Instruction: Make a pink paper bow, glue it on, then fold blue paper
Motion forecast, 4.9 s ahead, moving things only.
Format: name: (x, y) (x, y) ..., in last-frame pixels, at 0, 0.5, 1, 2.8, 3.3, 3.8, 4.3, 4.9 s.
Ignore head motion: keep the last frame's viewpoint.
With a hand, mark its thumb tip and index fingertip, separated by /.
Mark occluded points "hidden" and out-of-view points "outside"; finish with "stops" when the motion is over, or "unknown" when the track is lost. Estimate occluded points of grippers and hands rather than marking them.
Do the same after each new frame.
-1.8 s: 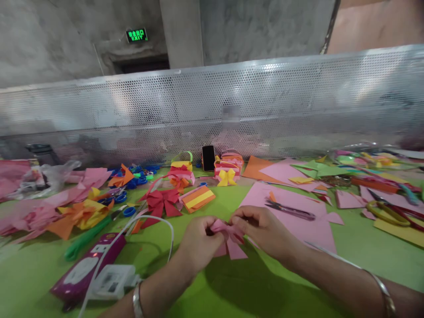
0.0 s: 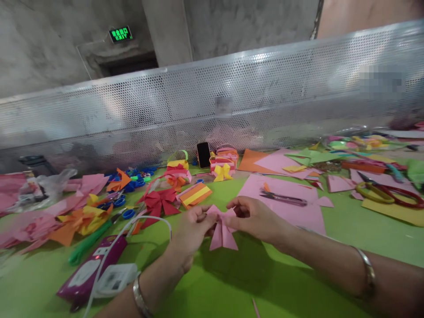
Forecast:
pink paper bow: (222, 225) (224, 224) (215, 220) (176, 208) (182, 214) (190, 216) (220, 222) (221, 219)
blue hot glue gun: hidden hidden hidden (399, 96) (232, 222) (240, 196) (252, 188) (245, 197)
left hand: (224, 213)/(221, 211) (228, 233)/(223, 213) (218, 216)/(215, 206) (190, 200)/(191, 193) (196, 202)/(192, 210) (205, 213)/(210, 213) (213, 202)/(235, 225) (232, 219)/(232, 221)
right hand: (226, 222)/(226, 212) (234, 223)/(227, 214) (226, 212)/(229, 203) (366, 124)/(358, 134) (238, 228)/(222, 214) (238, 213)/(233, 206) (233, 215)/(236, 213) (225, 222)/(232, 209)

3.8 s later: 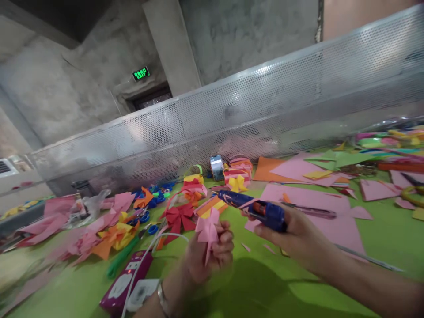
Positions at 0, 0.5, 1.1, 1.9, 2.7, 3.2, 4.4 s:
pink paper bow: (208, 231) (238, 237) (239, 234) (236, 233) (241, 237) (241, 238) (235, 233)
blue hot glue gun: (255, 209) (266, 201) (261, 210) (261, 212) (257, 216) stops
left hand: (222, 228)/(227, 228) (229, 217)/(254, 240) (249, 234)/(250, 235) (247, 238)/(244, 231) (253, 240)/(248, 233) (255, 243)/(253, 237) (243, 237)/(239, 231)
right hand: (255, 227)/(250, 220) (250, 230)/(253, 227) (244, 237)/(249, 223) (245, 241)/(247, 230) (248, 245)/(245, 236) (248, 243)/(246, 237) (246, 241)/(252, 240)

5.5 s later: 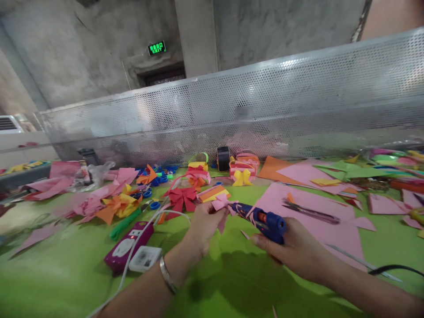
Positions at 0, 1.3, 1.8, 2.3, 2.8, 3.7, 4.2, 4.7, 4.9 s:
pink paper bow: (221, 208) hidden (238, 211) (250, 247) (263, 220) (257, 199) stops
blue hot glue gun: (260, 220) (375, 160) hidden hidden hidden hidden hidden outside outside
orange paper bag with yellow stripe: (215, 193) (215, 193) (215, 193) (215, 193) (215, 197) (223, 167) (241, 183) (242, 186) (242, 187)
right hand: (250, 235)/(265, 244) (343, 177)/(358, 186) (417, 179)/(410, 186) (246, 231)/(240, 228) (264, 206)/(264, 207) (266, 190)/(260, 195) (261, 190)/(258, 194) (255, 190)/(257, 193) (255, 190)/(258, 194)

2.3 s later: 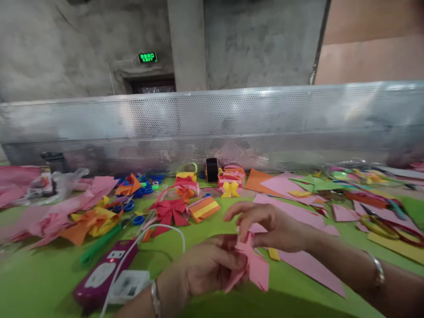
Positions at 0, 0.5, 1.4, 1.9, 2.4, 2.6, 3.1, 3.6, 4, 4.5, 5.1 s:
pink paper bow: (249, 261) (257, 232) (252, 212) (249, 211) (248, 209) (247, 210) (248, 212) (245, 218) (242, 217) (250, 221) (253, 224)
orange paper bag with yellow stripe: (204, 208) (206, 210) (217, 180) (235, 196) (235, 198) (235, 200) (235, 204) (240, 204) stops
left hand: (250, 267)/(250, 250) (199, 214)/(193, 211) (218, 190)/(204, 176) (231, 209)/(228, 190) (235, 216)/(230, 190) unknown
right hand: (245, 245)/(238, 241) (257, 219)/(257, 219) (259, 203)/(254, 208) (255, 202)/(252, 206) (249, 203)/(250, 206) (248, 203)/(250, 206) (249, 206)/(252, 209) (247, 211)/(249, 193) (244, 215)/(246, 197) (250, 208)/(250, 198) (249, 209)/(250, 198)

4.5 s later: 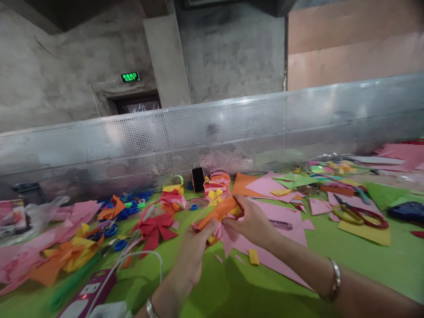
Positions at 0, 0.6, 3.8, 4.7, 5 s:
pink paper bow: (227, 231) (230, 235) (206, 230) (221, 242) (222, 243)
orange paper bag with yellow stripe: (218, 215) (219, 215) (198, 207) (216, 220) (217, 222)
left hand: (221, 219)/(221, 218) (226, 225)/(225, 220) (206, 216)/(201, 210) (225, 231)/(219, 216) (222, 227)/(221, 220)
right hand: (227, 218)/(228, 207) (227, 219)/(228, 208) (365, 182)/(362, 182) (222, 232)/(222, 215) (224, 232)/(223, 222)

